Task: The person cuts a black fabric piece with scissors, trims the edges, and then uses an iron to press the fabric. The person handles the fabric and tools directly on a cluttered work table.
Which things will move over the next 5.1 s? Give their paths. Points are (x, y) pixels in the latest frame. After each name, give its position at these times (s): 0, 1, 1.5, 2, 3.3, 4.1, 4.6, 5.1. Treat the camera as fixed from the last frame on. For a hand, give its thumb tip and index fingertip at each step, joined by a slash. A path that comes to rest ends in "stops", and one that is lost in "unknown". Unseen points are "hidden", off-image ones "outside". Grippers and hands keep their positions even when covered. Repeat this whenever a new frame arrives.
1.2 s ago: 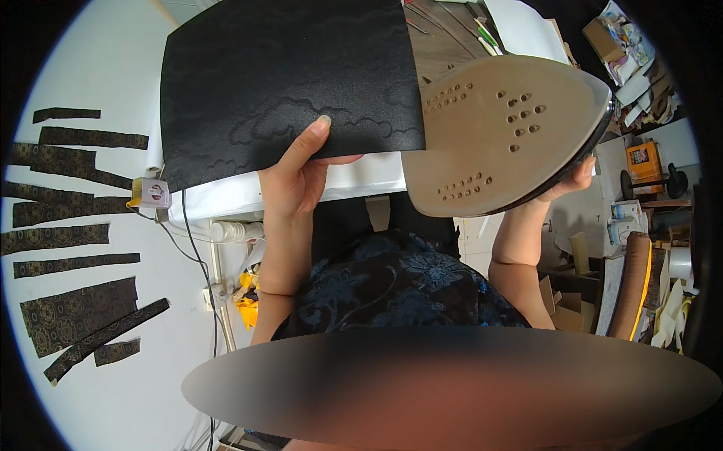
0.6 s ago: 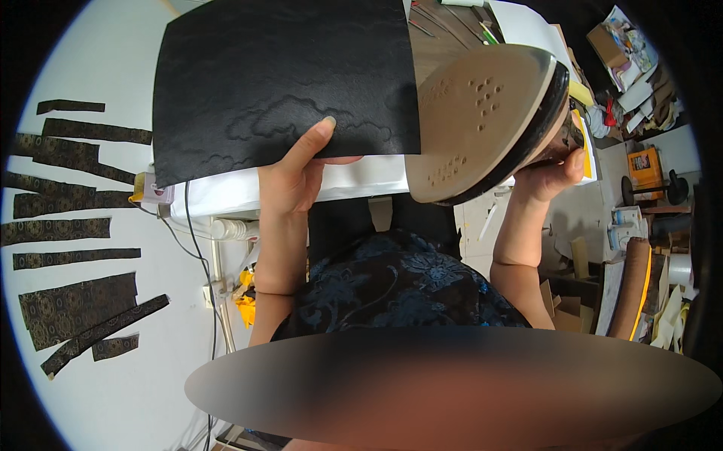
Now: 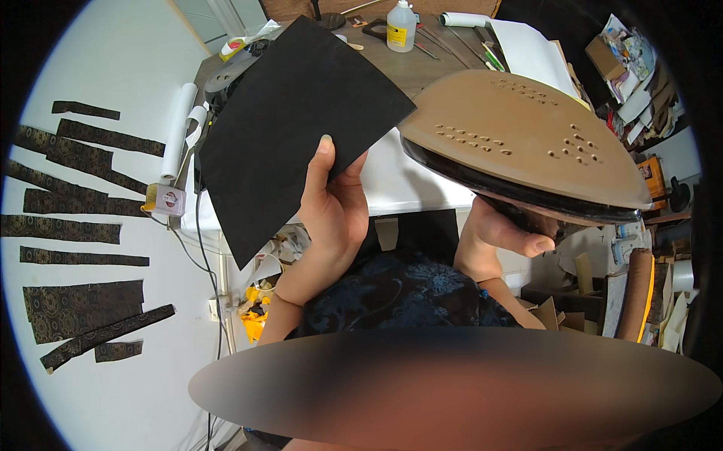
black embossed fabric sheet: (294, 130) (242, 147) (287, 129) (323, 127) (314, 126) (224, 155) stops
cordless clothes iron: (522, 149) (525, 157) (518, 155) hidden hidden hidden (512, 131) (440, 122)
left hand: (321, 145)/(331, 129) (332, 172)/(320, 148) (312, 155)/(322, 137) (330, 147)/(338, 134) (334, 151)/(338, 138) (298, 190)/(308, 164) (313, 178)/(303, 152) (281, 175)/(254, 157)
right hand: (559, 261)/(540, 156) (564, 254)/(534, 174) (552, 250)/(537, 171) unknown

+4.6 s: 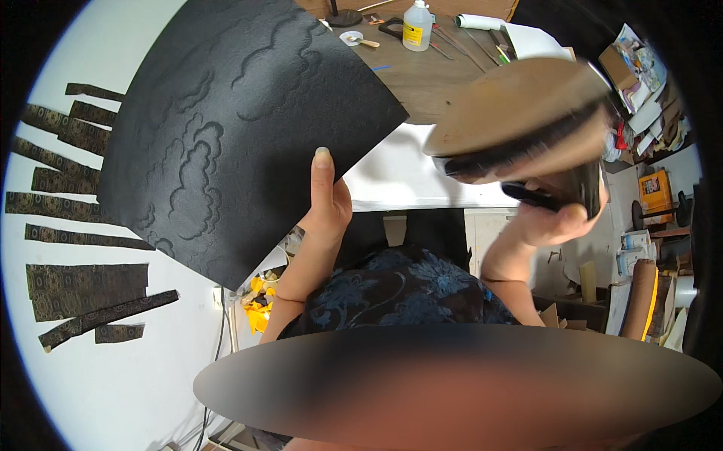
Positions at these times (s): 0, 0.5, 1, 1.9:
black embossed fabric sheet: (239, 135) (239, 139) (170, 231) (224, 180)
cordless clothes iron: (522, 130) (452, 119) (254, 15) (242, 46)
left hand: (326, 167)/(317, 141) (294, 164)/(269, 144) (227, 238)/(210, 234) (258, 210)/(245, 207)
right hand: (581, 211)/(585, 152) (467, 112)/(482, 87) outside (255, 33)/(247, 19)

